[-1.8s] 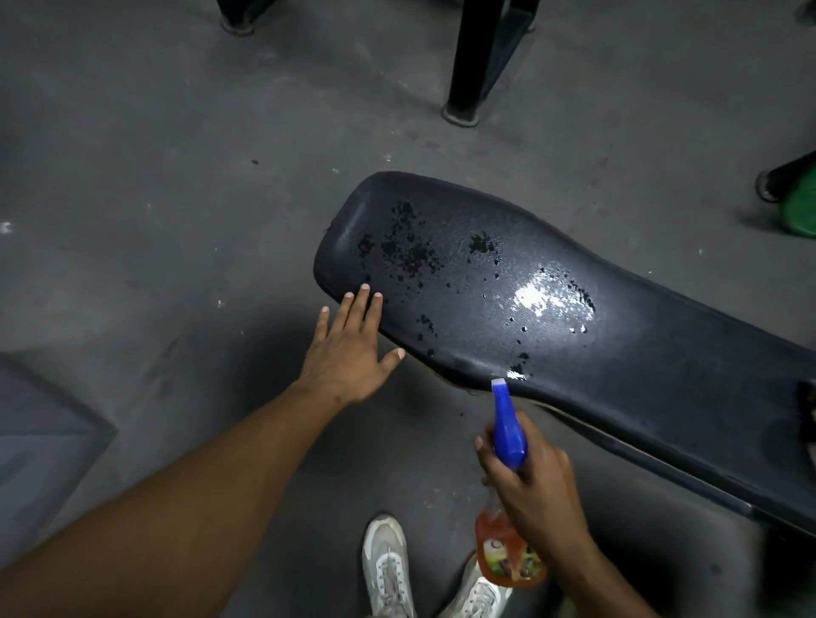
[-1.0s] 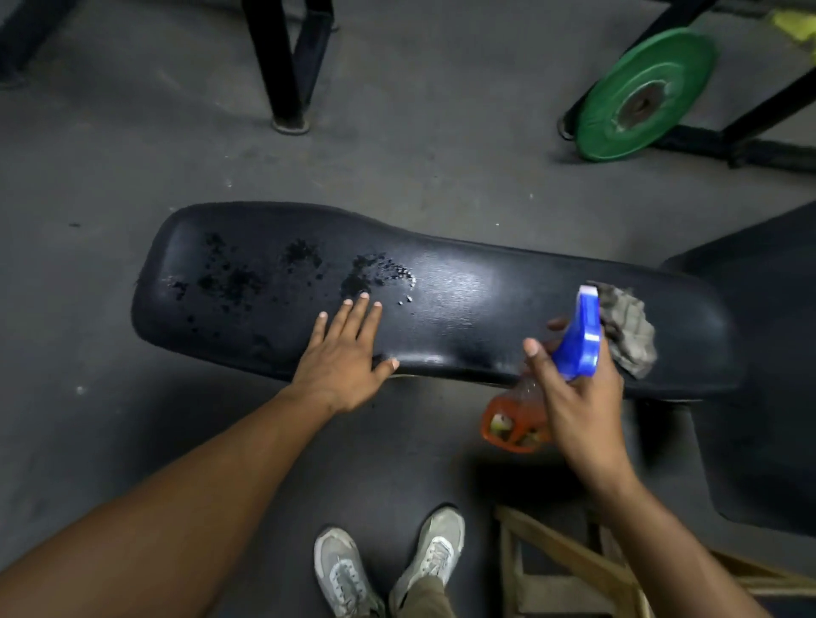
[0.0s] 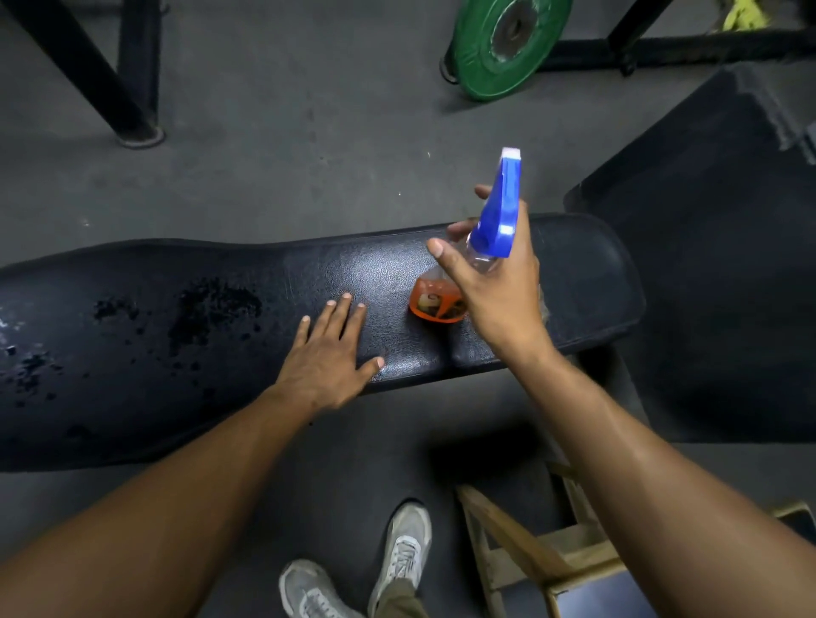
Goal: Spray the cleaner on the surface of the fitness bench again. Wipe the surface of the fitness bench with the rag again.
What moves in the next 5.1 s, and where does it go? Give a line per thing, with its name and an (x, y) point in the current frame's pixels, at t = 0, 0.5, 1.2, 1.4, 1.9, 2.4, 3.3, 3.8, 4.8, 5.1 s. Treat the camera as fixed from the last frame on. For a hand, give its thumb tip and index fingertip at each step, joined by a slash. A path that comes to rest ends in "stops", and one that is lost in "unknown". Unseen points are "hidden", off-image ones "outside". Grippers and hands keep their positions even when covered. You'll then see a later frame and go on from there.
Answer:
spray bottle with blue nozzle and orange cleaner: (471, 256) (472, 258) (475, 272) stops
grey checked rag: (500, 294) (500, 294) (508, 291) (502, 336) (370, 388) (257, 267) (245, 337) (192, 303) (182, 330) (69, 368)
left hand: (381, 353)/(357, 297) (382, 355)/(357, 299) (383, 357)/(357, 300) (382, 363)/(357, 308) (306, 401)/(281, 340) (186, 414)/(146, 355) (159, 385)/(122, 343) (154, 385)/(118, 340) (5, 422)/outside (4, 421)/outside
right hand: (432, 241)/(478, 197) (437, 286)/(487, 221) (517, 322)/(515, 310) (514, 354)/(507, 359) (370, 384)/(362, 382) (248, 324)/(268, 289) (231, 403)/(220, 349) (161, 358)/(171, 309) (135, 370)/(174, 319) (38, 434)/(52, 374)

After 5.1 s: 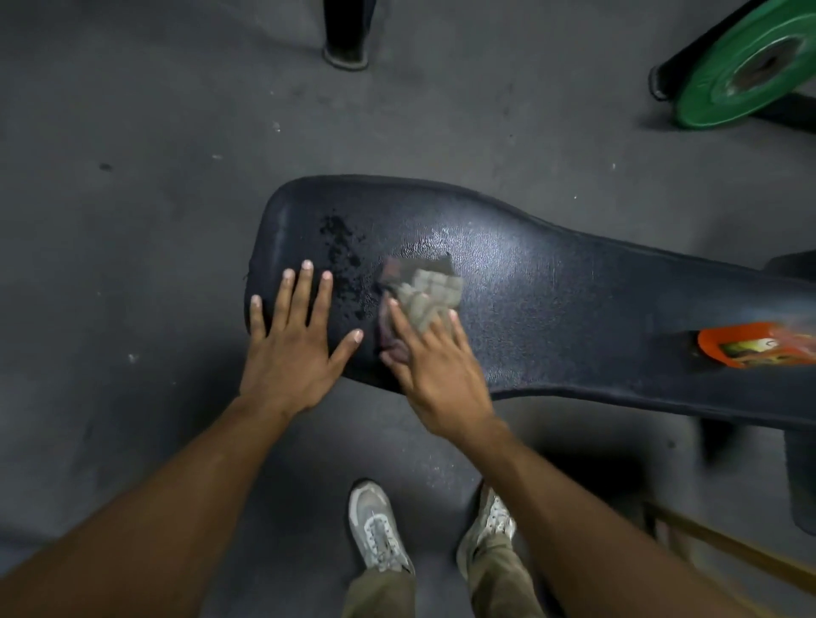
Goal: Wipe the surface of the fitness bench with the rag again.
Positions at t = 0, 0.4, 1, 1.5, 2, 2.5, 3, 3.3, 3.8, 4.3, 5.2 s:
grey checked rag: (420, 299) (476, 219) (468, 193) (403, 201) (305, 239) (295, 195) (270, 223) (294, 276) (371, 296) (346, 215) (326, 342)
left hand: (354, 328)/(319, 272) (356, 327)/(321, 270) (355, 328)/(319, 272) (356, 328)/(319, 274) (349, 336)/(285, 311) (349, 353)/(280, 322) (314, 377)/(266, 338) (295, 385)/(244, 344) (281, 306)/(250, 262) (275, 234)/(292, 190) (272, 232)/(287, 194)
right hand: (387, 352)/(397, 298) (427, 240)/(444, 208) (430, 217)/(447, 181) (393, 252)/(381, 208) (307, 304)/(283, 259) (271, 251)/(264, 214) (255, 276)/(245, 238) (303, 337)/(281, 290) (335, 352)/(352, 295) (303, 254)/(327, 208) (338, 402)/(321, 375)

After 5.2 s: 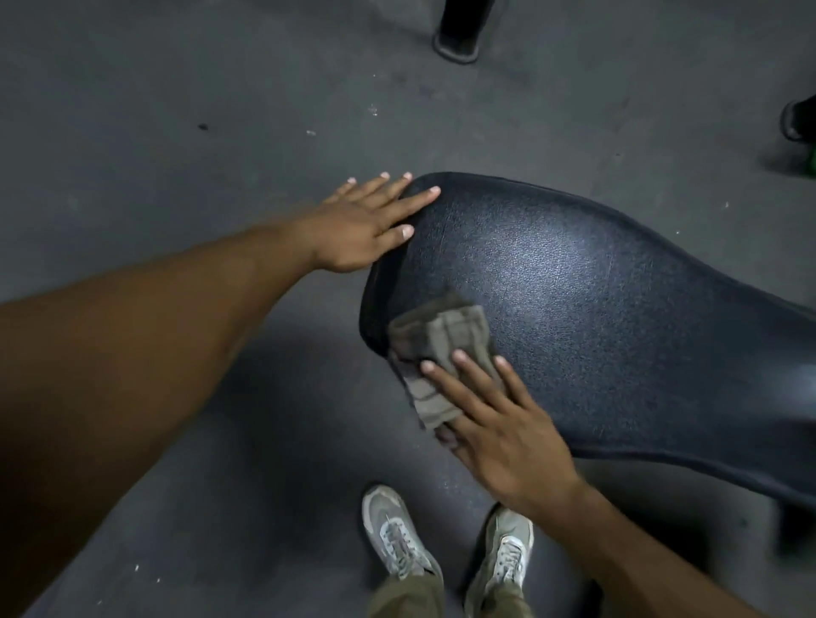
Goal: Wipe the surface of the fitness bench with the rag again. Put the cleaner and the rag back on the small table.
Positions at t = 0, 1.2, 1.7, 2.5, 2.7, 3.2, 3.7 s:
grey checked rag: (440, 357) (647, 397) outside outside outside outside outside
left hand: (408, 227)/(431, 188) (591, 376)/(583, 309) (808, 420)/(806, 342) outside outside outside unknown
right hand: (445, 427)/(431, 393) (613, 457)/(619, 415) outside outside outside outside outside

